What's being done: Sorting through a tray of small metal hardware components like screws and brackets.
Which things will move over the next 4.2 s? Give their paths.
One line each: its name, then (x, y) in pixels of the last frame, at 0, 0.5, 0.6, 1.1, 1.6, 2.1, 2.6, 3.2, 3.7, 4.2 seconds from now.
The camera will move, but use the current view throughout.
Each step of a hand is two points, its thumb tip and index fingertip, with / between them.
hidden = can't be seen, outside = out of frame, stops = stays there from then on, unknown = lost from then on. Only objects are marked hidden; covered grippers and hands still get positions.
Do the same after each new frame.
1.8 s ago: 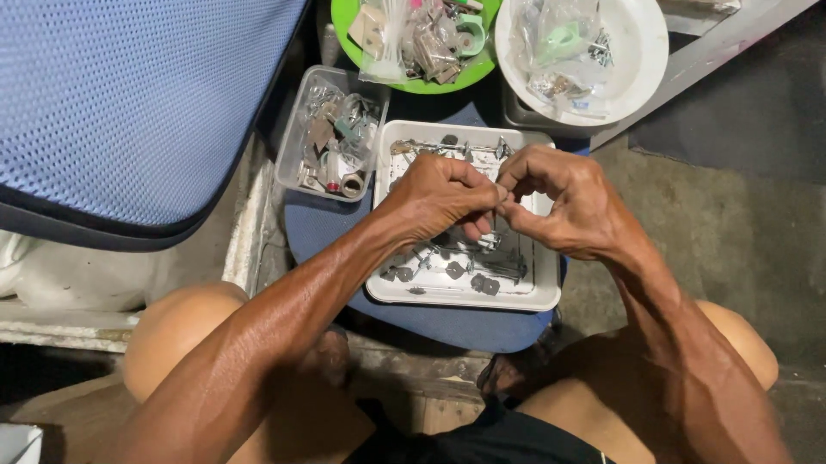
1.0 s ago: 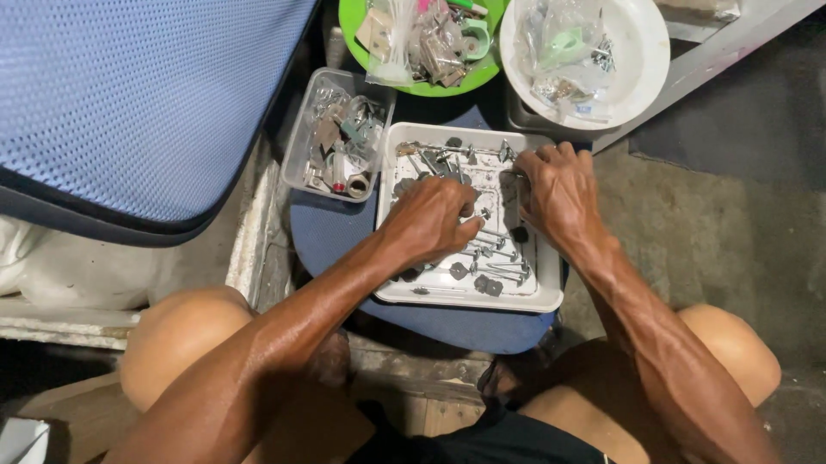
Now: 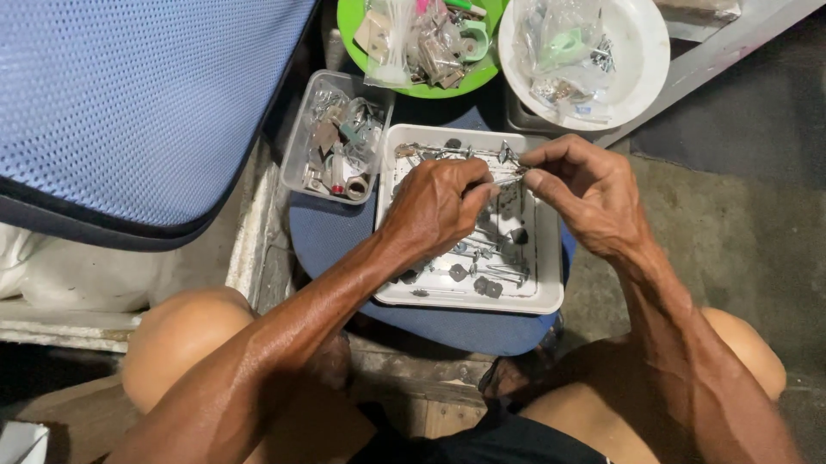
silver roofing nail: (510, 178) (507, 174) (500, 173) (544, 171) hidden hidden hidden hidden hidden hidden
silver roofing nail: hidden hidden hidden hidden hidden (504, 217) (524, 235) (513, 210) (525, 196) hidden
left hand: (486, 185)/(489, 193) (483, 184)/(491, 192) (488, 182)/(489, 177) (473, 176)/(466, 166) (473, 185)/(475, 174) (492, 197)/(494, 191) (509, 209)/(502, 213) (502, 189)/(489, 198) (459, 201)/(444, 195) (460, 203)/(460, 194)
right hand: (528, 176)/(525, 161) (511, 182)/(511, 162) (513, 182)/(513, 167) (540, 179)/(536, 167) (542, 198)/(538, 186) (497, 199)/(498, 195) (522, 225)/(520, 224) (542, 218)/(541, 219) (532, 202)/(538, 203) (519, 175)/(525, 162)

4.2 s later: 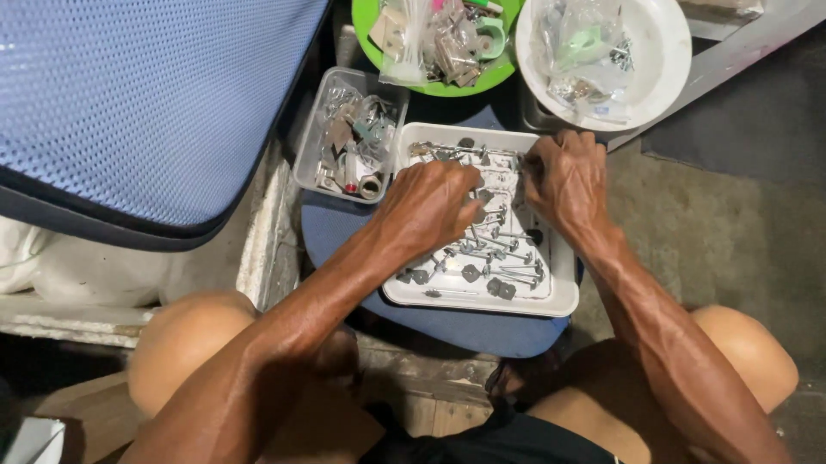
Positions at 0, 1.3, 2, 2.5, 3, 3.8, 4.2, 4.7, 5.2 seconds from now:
silver roofing nail: hidden (512, 199) (538, 172) hidden hidden hidden hidden hidden hidden
silver roofing nail: hidden hidden hidden hidden (499, 157) (519, 196) (521, 194) (516, 204) hidden
left hand: (475, 203)/(474, 195) (487, 198)/(492, 203) (489, 190)/(491, 192) (474, 166)/(487, 153) (488, 172)/(490, 154) (504, 191)/(501, 187) (509, 191)/(516, 190) (502, 204)/(509, 182) (459, 221)/(468, 217)
right hand: (532, 175)/(539, 162) (506, 205)/(511, 189) (549, 182)/(554, 171) (537, 183)/(534, 175) (509, 166)/(512, 166) (524, 189)/(521, 194) (525, 186)/(520, 187) (515, 210)/(513, 199) (520, 208)/(519, 204)

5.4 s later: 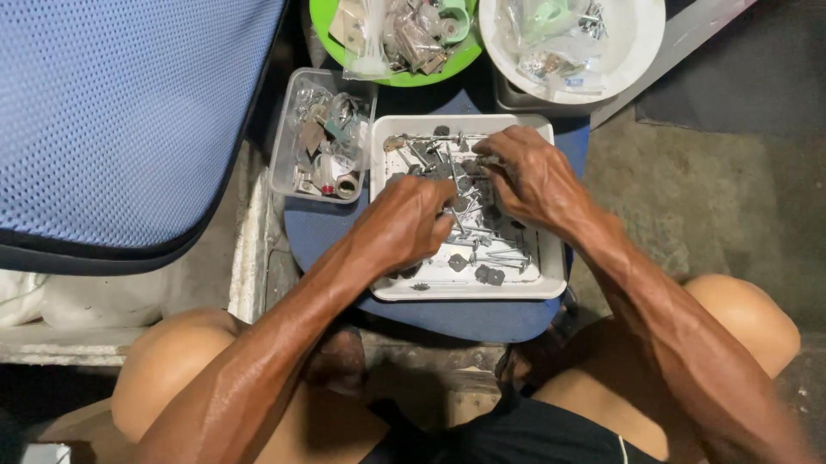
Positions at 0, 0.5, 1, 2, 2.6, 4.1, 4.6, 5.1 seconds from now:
silver roofing nail: hidden hidden hidden hidden hidden (518, 179) (484, 181) (499, 173)
left hand: (441, 225)/(448, 216) (407, 202)/(420, 194) (430, 151)/(440, 148) (510, 185)/(501, 174) (504, 189)/(505, 182) (442, 171)/(446, 175) (462, 163)/(469, 163) (484, 175)/(498, 175)
right hand: (492, 174)/(484, 158) (476, 190)/(462, 179) (493, 186)/(500, 181) (514, 193)/(516, 180) (507, 195)/(514, 183) (514, 188)/(511, 173) (503, 198)/(487, 176) (498, 184)/(502, 159)

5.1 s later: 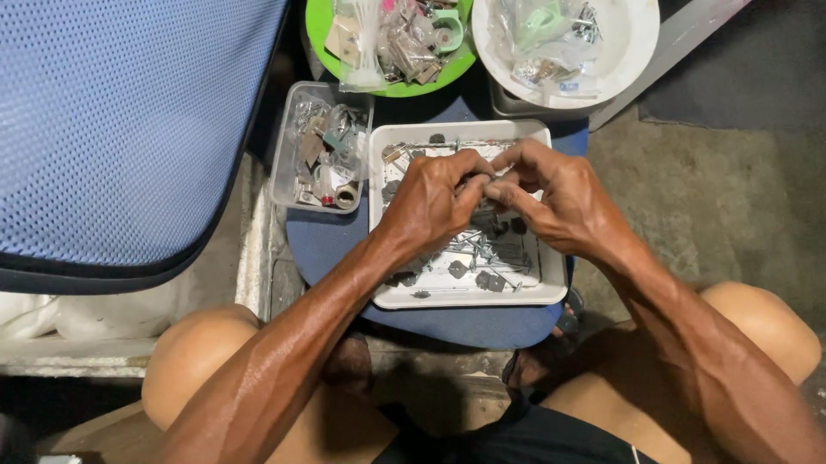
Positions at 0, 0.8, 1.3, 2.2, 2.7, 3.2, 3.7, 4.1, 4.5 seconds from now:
silver roofing nail: (492, 179) (485, 157) stops
dark rubber washer: hidden hidden hidden (464, 189) (468, 189) (469, 170) (469, 186) hidden hidden
left hand: (477, 182)/(491, 181) (430, 206)/(435, 206) (439, 208)/(444, 205) (449, 187)/(462, 176) (456, 187)/(466, 181) (457, 177)/(468, 170) (459, 177)/(466, 173) (452, 209)/(457, 211) (464, 219)/(469, 208)
right hand: (491, 190)/(494, 165) (497, 226)/(479, 216) (475, 249)/(464, 240) (487, 205)/(489, 196) (487, 200)/(486, 197) (480, 188)/(477, 171) (482, 185)/(486, 186) (499, 244)/(505, 248) (481, 249)/(486, 256)

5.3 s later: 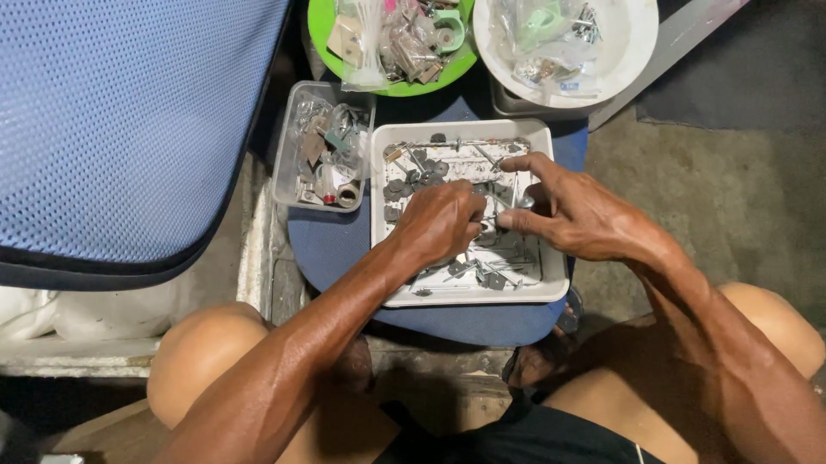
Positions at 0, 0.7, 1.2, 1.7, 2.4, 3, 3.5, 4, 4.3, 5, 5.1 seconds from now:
silver roofing nail: (514, 204) (510, 182) (501, 187) (489, 176) hidden hidden hidden hidden hidden hidden hidden
left hand: (472, 224)/(469, 225) (467, 199)/(475, 192) (472, 198)/(478, 190) (474, 184)/(480, 176) (450, 197)/(464, 199) (466, 173)/(473, 174) (476, 182)/(486, 180) (479, 175)/(491, 170) (472, 191)/(473, 186) (478, 202)/(479, 198) (482, 194)/(486, 187)
right hand: (504, 209)/(502, 182) (515, 194)/(496, 182) (504, 196)/(487, 187) (500, 178)/(483, 154) (506, 223)/(498, 216) (515, 199)/(521, 203) (511, 201)/(514, 206) (503, 189)/(503, 171) (506, 190)/(514, 181) (508, 206)/(511, 207) (502, 198)/(508, 199)

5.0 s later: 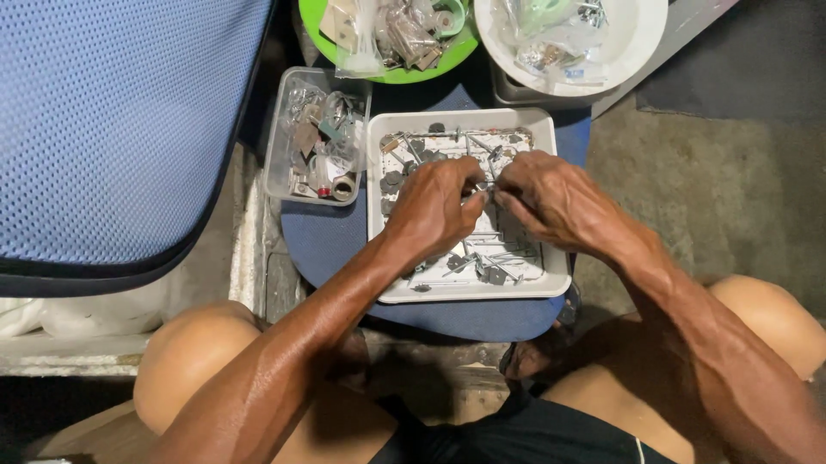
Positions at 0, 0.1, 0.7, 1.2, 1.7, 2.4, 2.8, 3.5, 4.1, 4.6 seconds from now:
left hand: (476, 195)/(477, 192) (480, 187)/(485, 181) (455, 175)/(469, 162) (456, 175)/(467, 169) (464, 187)/(478, 180) (437, 185)/(448, 189) (446, 191)/(452, 192) (472, 186)/(475, 180) (478, 175)/(487, 170) (474, 183)/(485, 179)
right hand: (506, 200)/(510, 201) (501, 192)/(506, 193) (513, 246)/(497, 237) (507, 213)/(505, 213) (498, 198)/(493, 197) (508, 254)/(501, 241) (514, 245)/(513, 229) (506, 197)/(512, 199) (500, 193)/(492, 160) (512, 192)/(512, 179)

